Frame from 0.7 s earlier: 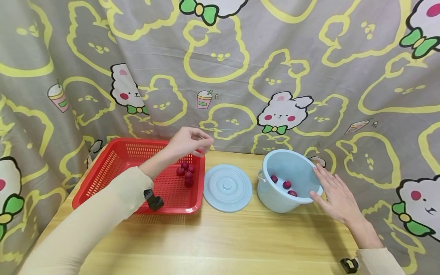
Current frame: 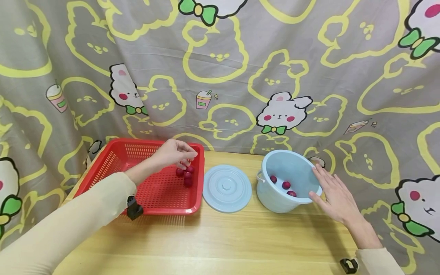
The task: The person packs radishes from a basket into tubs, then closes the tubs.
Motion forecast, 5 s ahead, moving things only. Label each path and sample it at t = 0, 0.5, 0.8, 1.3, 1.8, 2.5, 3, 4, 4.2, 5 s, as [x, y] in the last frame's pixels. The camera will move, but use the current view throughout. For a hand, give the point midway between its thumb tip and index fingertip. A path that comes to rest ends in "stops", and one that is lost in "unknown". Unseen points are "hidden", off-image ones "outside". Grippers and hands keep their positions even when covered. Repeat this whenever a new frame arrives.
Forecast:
left hand: [195, 156] [189, 164] [186, 168] [185, 173] [186, 176] [186, 180] [189, 182] [189, 184] [190, 184] [186, 180]

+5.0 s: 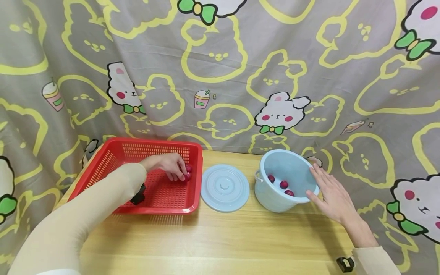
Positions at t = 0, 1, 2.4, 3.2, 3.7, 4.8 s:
small red radish: [188, 176] [199, 151] [254, 158] [277, 164] [284, 167] hidden
left hand: [184, 179] [198, 151] [254, 158] [278, 164] [286, 168] [286, 165]

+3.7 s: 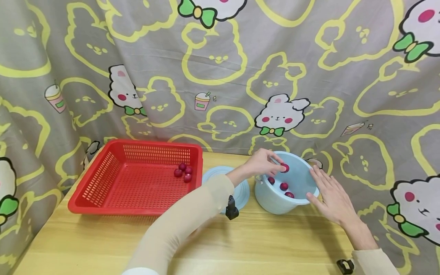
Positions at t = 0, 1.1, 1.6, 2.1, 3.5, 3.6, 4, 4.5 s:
left hand: [286, 169] [285, 166] [275, 160] [251, 151] [190, 155] [187, 156] [178, 157] [174, 159]

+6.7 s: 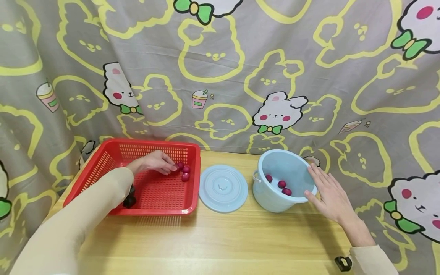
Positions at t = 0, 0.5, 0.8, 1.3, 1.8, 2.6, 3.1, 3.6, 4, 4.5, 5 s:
small red radish: [175, 168] [173, 162] [175, 159] [177, 147] [196, 150] [237, 156] [261, 160] [275, 161] [280, 164] hidden hidden
left hand: [174, 169] [174, 163] [175, 159] [176, 148] [195, 150] [237, 158] [261, 161] [275, 162] [281, 165] [281, 165] [275, 164]

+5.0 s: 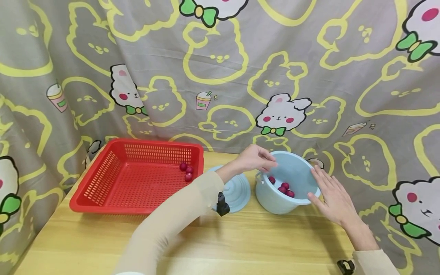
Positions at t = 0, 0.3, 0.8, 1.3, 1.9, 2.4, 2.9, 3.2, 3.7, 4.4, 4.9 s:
left hand: [278, 165] [266, 158] [241, 151] [216, 147] [195, 145] [183, 149] [179, 156] [179, 161] [180, 166] stops

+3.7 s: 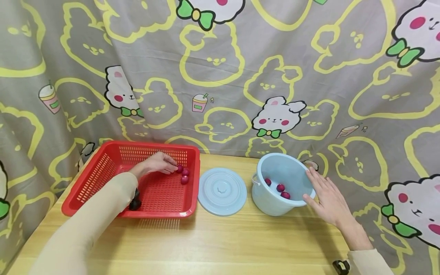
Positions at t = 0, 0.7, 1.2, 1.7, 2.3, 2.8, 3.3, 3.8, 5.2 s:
small red radish: [179, 169] [180, 169] [179, 169] [179, 169] [178, 163] [181, 152] [194, 149] [215, 153] [275, 170]
left hand: [176, 168] [177, 169] [178, 170] [177, 171] [177, 163] [179, 152] [192, 151] [214, 155] [275, 171]

